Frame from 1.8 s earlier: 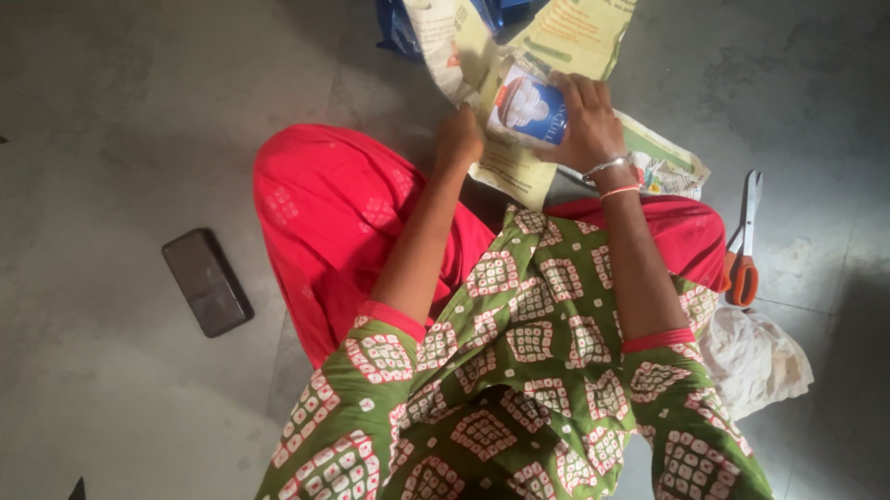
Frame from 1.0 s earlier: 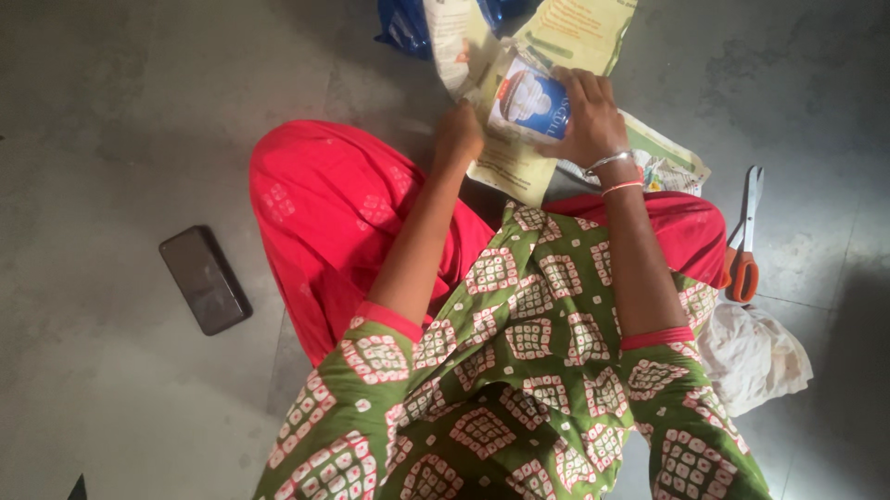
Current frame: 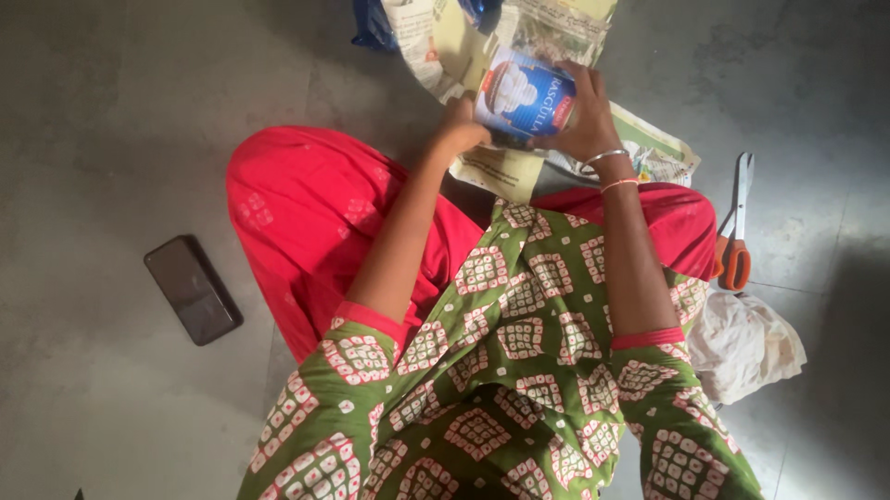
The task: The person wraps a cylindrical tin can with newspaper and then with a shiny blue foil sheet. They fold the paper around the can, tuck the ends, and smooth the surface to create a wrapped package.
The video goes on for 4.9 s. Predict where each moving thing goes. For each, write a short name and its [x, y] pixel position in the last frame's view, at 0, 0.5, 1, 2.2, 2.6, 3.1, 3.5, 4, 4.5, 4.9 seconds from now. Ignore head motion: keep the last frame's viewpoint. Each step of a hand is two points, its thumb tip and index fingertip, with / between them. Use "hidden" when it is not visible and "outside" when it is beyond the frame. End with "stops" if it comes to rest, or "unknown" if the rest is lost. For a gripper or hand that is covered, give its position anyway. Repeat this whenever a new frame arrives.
blue-labelled tin can: [527, 97] [530, 93] [527, 99] [527, 105] [525, 105] [534, 108] [537, 105] [525, 102] [534, 86] [537, 62]
left hand: [489, 137]/[482, 103] [471, 124]/[467, 107] [469, 126]/[465, 106] [470, 133]/[462, 100] [487, 169]/[492, 165] [509, 118]/[506, 107] [514, 117]/[511, 107] [524, 102]/[525, 80] [500, 17]/[510, 11] [500, 9]/outside
right hand: [533, 146]/[561, 67] [534, 139]/[565, 67] [533, 146]/[559, 73] [530, 152]/[558, 74] [530, 154]/[557, 78] [534, 142]/[552, 86] [532, 145]/[556, 81] [520, 165]/[542, 83] [527, 154]/[548, 70] [535, 133]/[554, 48]

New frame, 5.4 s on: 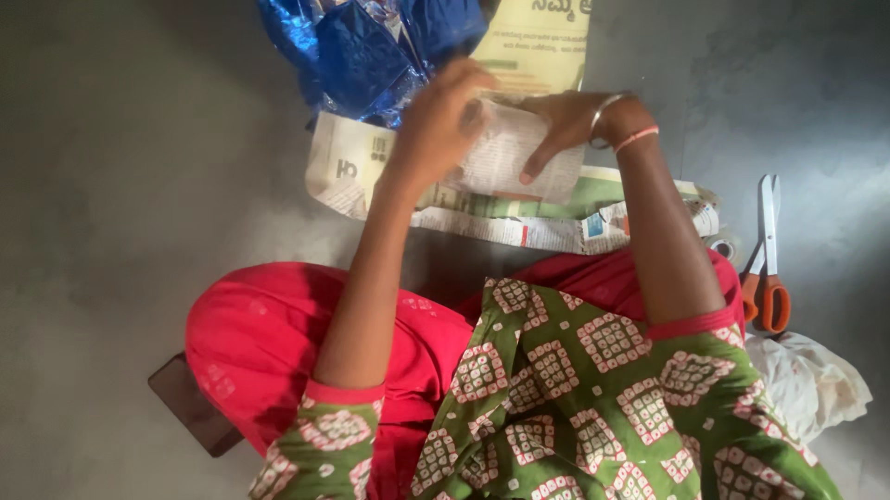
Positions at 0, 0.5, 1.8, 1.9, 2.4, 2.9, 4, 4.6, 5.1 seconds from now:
blue-labelled tin can: [515, 150] [529, 159] [531, 159] [529, 160] [533, 160] [528, 151] [545, 130] [540, 138] [543, 108]
yellow newspaper strip: [523, 90] [525, 85] [534, 92] [532, 93] [541, 96] [537, 106] [544, 114] [526, 137] [534, 108]
shiny blue foil sheet: [369, 49] [369, 49] [341, 49] [353, 47] [354, 66] stops
left hand: [487, 129]/[489, 93] [514, 202]/[518, 111] [479, 77]/[476, 62] [464, 68]/[461, 44] [498, 124]/[495, 112] [518, 188]/[518, 114] [539, 180]/[534, 77] [538, 135]/[512, 81] [527, 157]/[516, 48]
right hand: [531, 183]/[524, 112] [521, 166]/[536, 84] [536, 198]/[527, 131] [535, 196]/[527, 132] [535, 187]/[532, 129] [536, 207]/[541, 117] [544, 177]/[541, 95] [542, 186]/[523, 92] [535, 156]/[526, 58]

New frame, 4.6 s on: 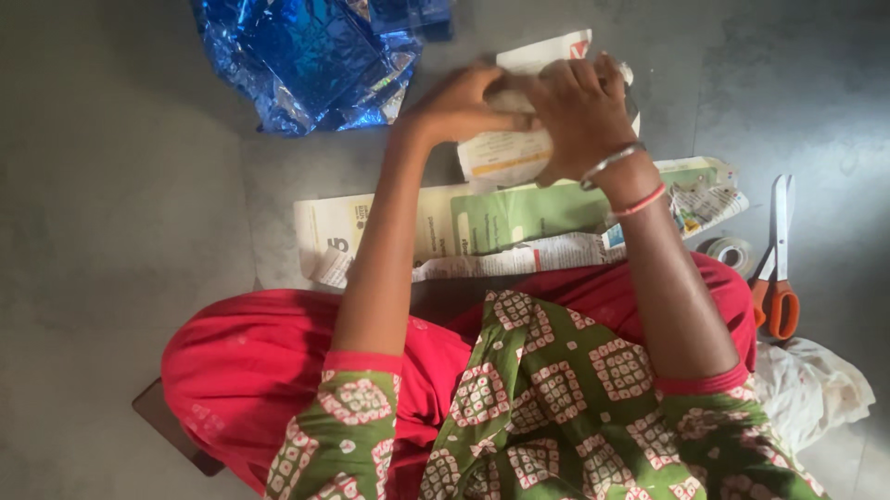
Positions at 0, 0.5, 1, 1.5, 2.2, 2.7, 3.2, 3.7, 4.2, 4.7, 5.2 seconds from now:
blue-labelled tin can: [535, 132] [538, 101] [550, 90] [534, 138] [543, 228] [522, 261] [430, 246] [424, 254] [445, 235] [449, 233] [450, 222]
yellow newspaper strip: [521, 132] [528, 101] [539, 93] [534, 138] [543, 228] [522, 261] [430, 246] [424, 254] [445, 235] [449, 233] [450, 222]
left hand: [533, 130]/[503, 70] [523, 154]/[506, 37] [490, 165]/[463, 147] [502, 173]/[534, 149] [547, 242]/[530, 198] [540, 293]/[519, 233] [430, 248]/[402, 240] [423, 252]/[390, 247] [440, 238]/[407, 234] [449, 232]/[416, 230] [448, 234]/[427, 214]
right hand: [540, 183]/[516, 83] [531, 152]/[518, 47] [547, 143]/[514, 37] [525, 175]/[529, 78] [561, 272]/[613, 201] [545, 303]/[566, 223] [603, 240]/[600, 224] [556, 153]/[541, 146] outside outside [514, 261]/[484, 264]

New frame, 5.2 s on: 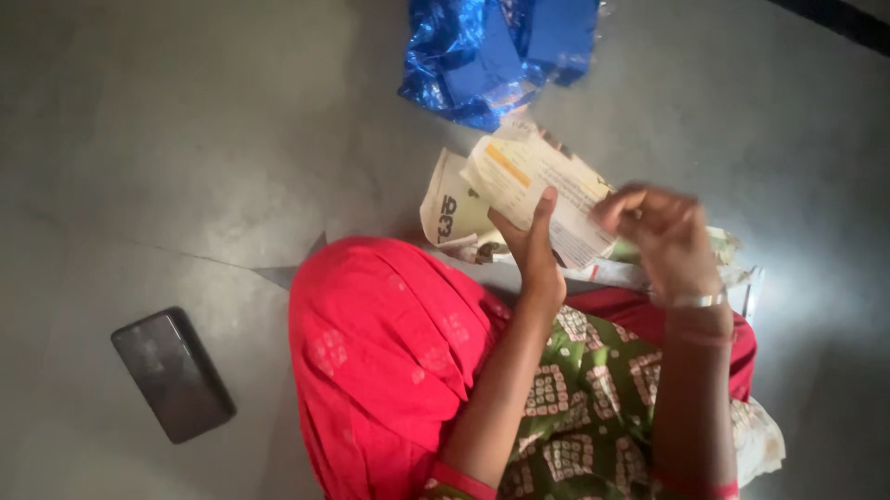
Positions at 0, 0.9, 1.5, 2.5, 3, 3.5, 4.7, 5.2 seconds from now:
blue-labelled tin can: [540, 194] [563, 191] [583, 203] [601, 217] [600, 219] [601, 220] [581, 240] [582, 248]
yellow newspaper strip: [540, 194] [563, 191] [583, 203] [588, 233] [591, 235] [596, 233] [581, 240] [582, 248]
left hand: [549, 197]/[508, 188] [577, 210]/[524, 181] [596, 225]/[543, 177] [601, 265]/[571, 185] [588, 256]/[575, 186] [592, 243]/[579, 187] [573, 226]/[609, 181] [575, 227]/[608, 209]
right hand: [618, 223]/[603, 215] [571, 245]/[596, 233] [639, 218]/[657, 197] [607, 262]/[629, 230] [615, 255]/[631, 233] [604, 249]/[635, 223] [602, 255]/[606, 231] [603, 256]/[608, 233]

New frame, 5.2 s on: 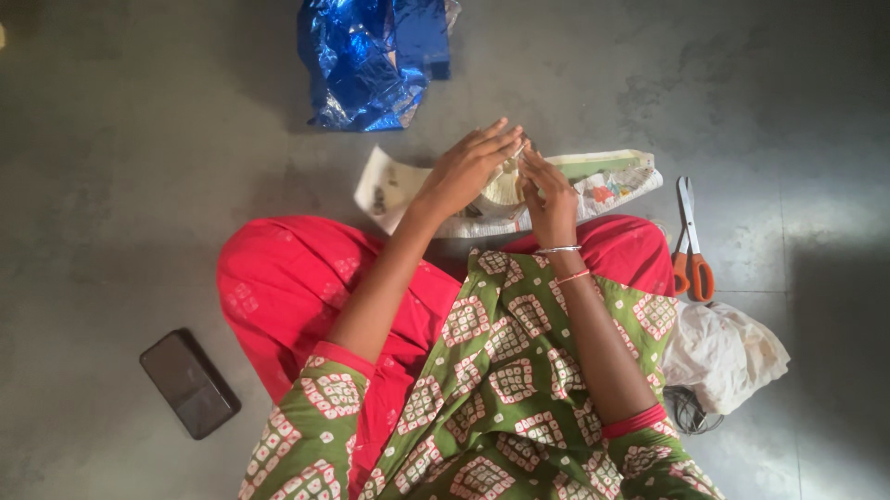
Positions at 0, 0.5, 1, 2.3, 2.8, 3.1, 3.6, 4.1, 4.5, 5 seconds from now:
blue-labelled tin can: [506, 181] [512, 189] [511, 189] [513, 174] [481, 174] [476, 174] [473, 177] [478, 175] [477, 175] [486, 166]
yellow newspaper strip: [506, 181] [512, 189] [511, 189] [513, 174] [481, 174] [476, 174] [473, 177] [478, 175] [477, 175] [486, 166]
left hand: [495, 165]/[518, 139] [514, 182]/[524, 135] [507, 171]/[523, 135] [506, 207]/[515, 139] [484, 181]/[443, 134] [482, 182]/[440, 137] [481, 177]/[438, 137] [483, 168]/[435, 130] [487, 178]/[440, 123] [440, 137]/[432, 120]
right hand: [525, 180]/[520, 159] [524, 182]/[521, 159] [517, 186]/[533, 148] [559, 180]/[559, 145] [494, 178]/[508, 147] [484, 195]/[499, 152] [480, 230]/[497, 149] [495, 187]/[519, 142] [478, 228]/[504, 141] [480, 207]/[524, 126]

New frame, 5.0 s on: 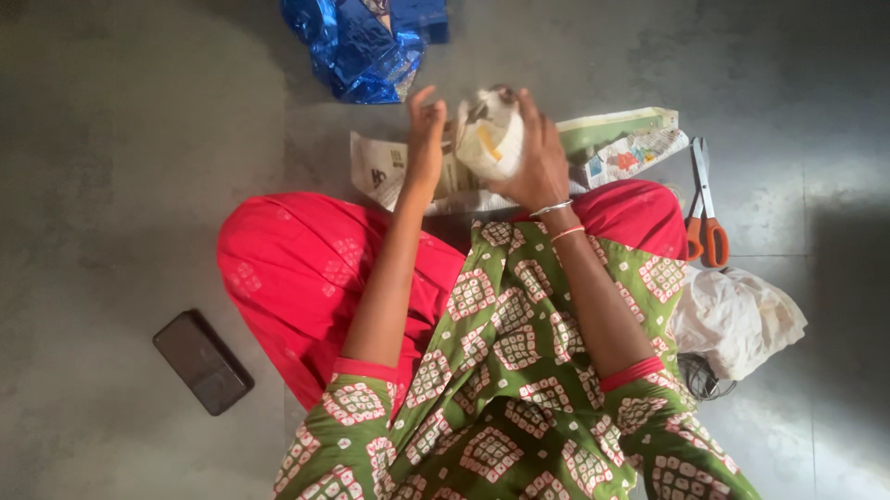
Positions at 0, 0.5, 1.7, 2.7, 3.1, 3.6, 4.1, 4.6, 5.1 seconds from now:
blue-labelled tin can: [491, 136] [605, 105] [589, 107] [597, 106] [586, 104] [524, 121] [565, 110] [559, 115] [493, 179]
yellow newspaper strip: [491, 136] [605, 105] [589, 107] [597, 106] [586, 104] [524, 121] [565, 110] [559, 115] [493, 179]
green newspaper strip: [520, 174] [514, 164] [514, 151] [522, 112] [524, 114] [545, 83] [495, 97] [487, 103] [501, 82]
left hand: [442, 106]/[434, 89] [435, 175]/[429, 164] [444, 164]/[440, 148] [499, 197]/[478, 174] [498, 216]/[503, 162] [480, 207]/[505, 167] [492, 189]/[486, 141] [493, 140]/[501, 133] [485, 200]/[452, 114]
right hand: [486, 180]/[531, 91] [551, 137]/[674, 90] [540, 142]/[654, 92] [545, 139]/[662, 92] [538, 141]/[644, 88] [503, 162]/[576, 87] [528, 143]/[624, 92] [525, 151]/[607, 100] [503, 166]/[500, 162]

